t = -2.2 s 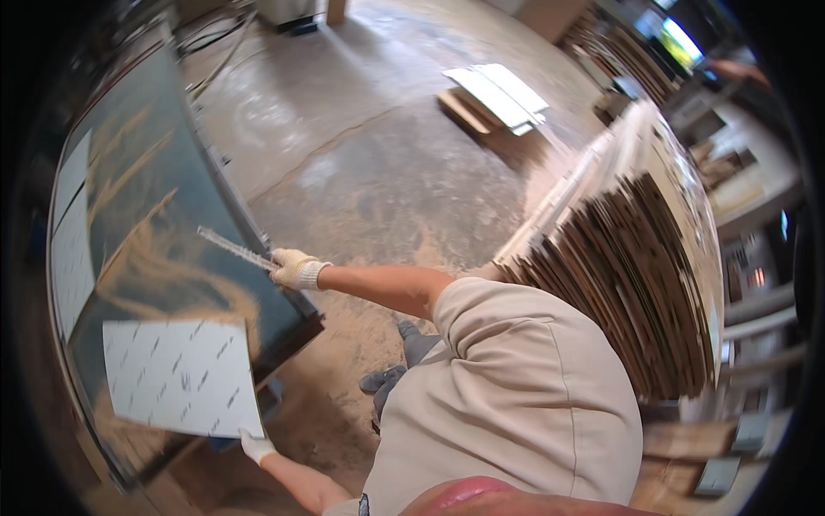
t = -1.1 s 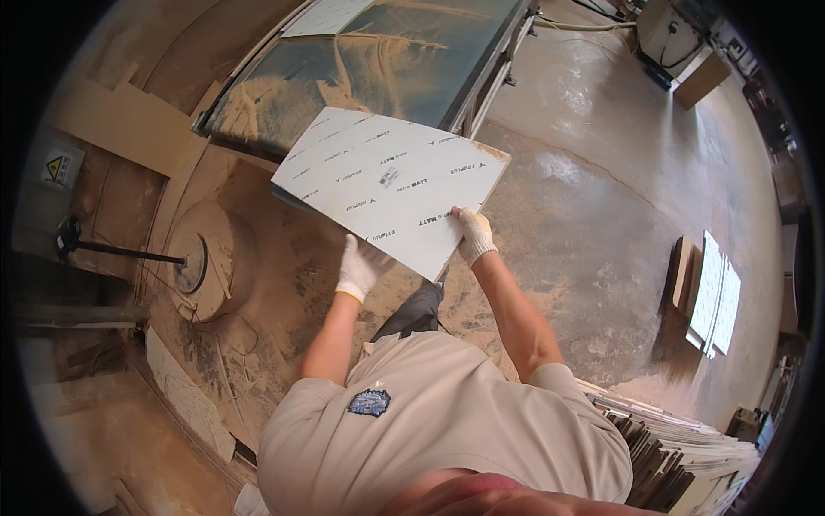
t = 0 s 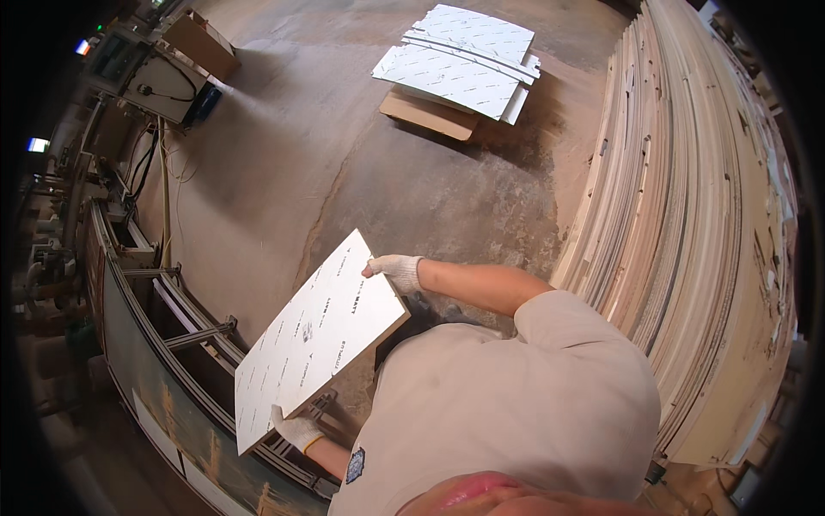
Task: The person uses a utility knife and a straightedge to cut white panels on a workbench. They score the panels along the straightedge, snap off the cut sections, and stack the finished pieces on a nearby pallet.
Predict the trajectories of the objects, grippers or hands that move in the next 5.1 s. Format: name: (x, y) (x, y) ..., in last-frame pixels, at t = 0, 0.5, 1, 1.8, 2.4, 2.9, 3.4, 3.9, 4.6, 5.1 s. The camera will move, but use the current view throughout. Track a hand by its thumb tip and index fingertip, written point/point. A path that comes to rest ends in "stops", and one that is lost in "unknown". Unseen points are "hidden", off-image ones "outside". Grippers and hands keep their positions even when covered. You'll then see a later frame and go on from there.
smaller white printed panel: (316, 338) (425, 113) (448, 78) stops
larger white printed panel: (157, 436) (157, 436) (157, 436) (157, 436) (157, 436) (157, 436) (157, 436) (157, 436) (261, 508) (273, 508)
narrow offcut strip: hidden hidden hidden hidden hidden hidden hidden (208, 488) (213, 483) (254, 496)
left hand: (271, 407)/(277, 392) (396, 118)/(397, 118) (407, 89)/(411, 99) (410, 125)/(420, 126) (360, 371)/(363, 368) (456, 382)/(455, 377) outside/(396, 515) outside outside (256, 499)/(263, 497)
right hand: (363, 275)/(358, 278) (516, 143)/(516, 161) (512, 128)/(511, 140) (419, 138)/(420, 147) (337, 177)/(342, 178) (246, 385)/(250, 389) (230, 447)/(232, 445) (212, 468)/(209, 470) (220, 474)/(216, 468) (251, 498)/(259, 501)

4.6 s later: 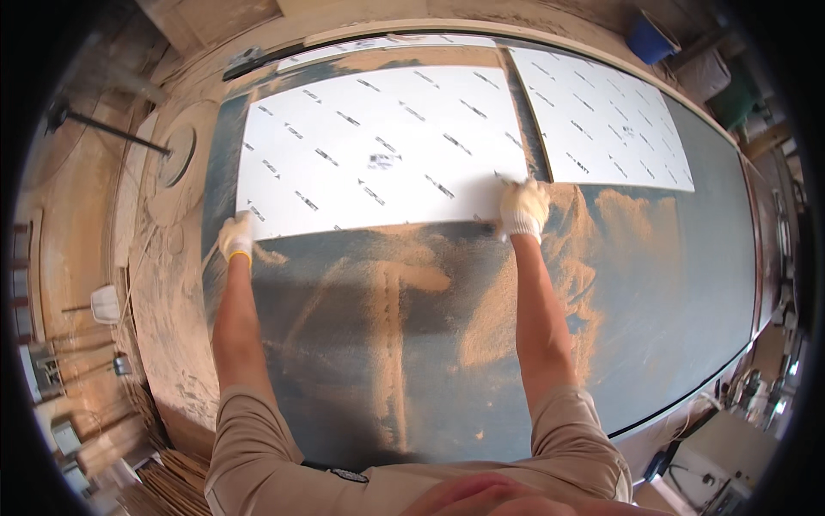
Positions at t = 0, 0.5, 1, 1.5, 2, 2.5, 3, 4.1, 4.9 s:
larger white printed panel: (380, 148) (318, 362) (318, 362) (381, 315) (398, 334) (432, 367) (460, 340) outside outside
narrow offcut strip: (521, 135) (365, 409) outside hidden hidden hidden hidden hidden hidden
left hand: (249, 215)/(239, 223) (353, 435)/(349, 407) outside (253, 408)/(248, 397) (274, 369)/(273, 364) (277, 386)/(274, 374) (308, 383)/(310, 386) outside outside
right hand: (510, 192)/(526, 191) (367, 391)/(351, 375) (348, 395)/(342, 389) (511, 353)/(532, 341) (532, 343)/(553, 337) (528, 395)/(539, 376) (559, 326)/(574, 318) outside outside

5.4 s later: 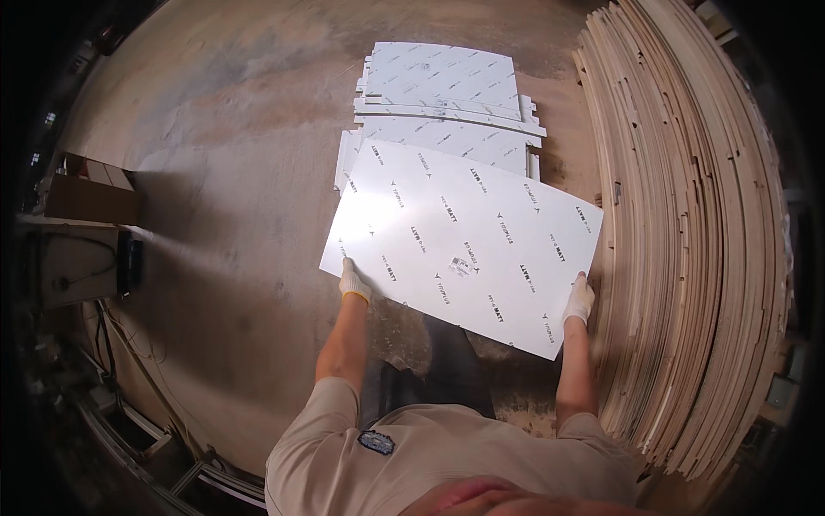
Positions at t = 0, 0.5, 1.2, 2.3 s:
larger white printed panel: (462, 245) (439, 157) (426, 169) hidden
left hand: (345, 256)/(353, 257) (342, 202)/(336, 221) (381, 229)/(375, 234) outside
right hand: (581, 273)/(569, 278) (527, 218)/(532, 234) (467, 257)/(466, 266) (262, 464)/(271, 463)

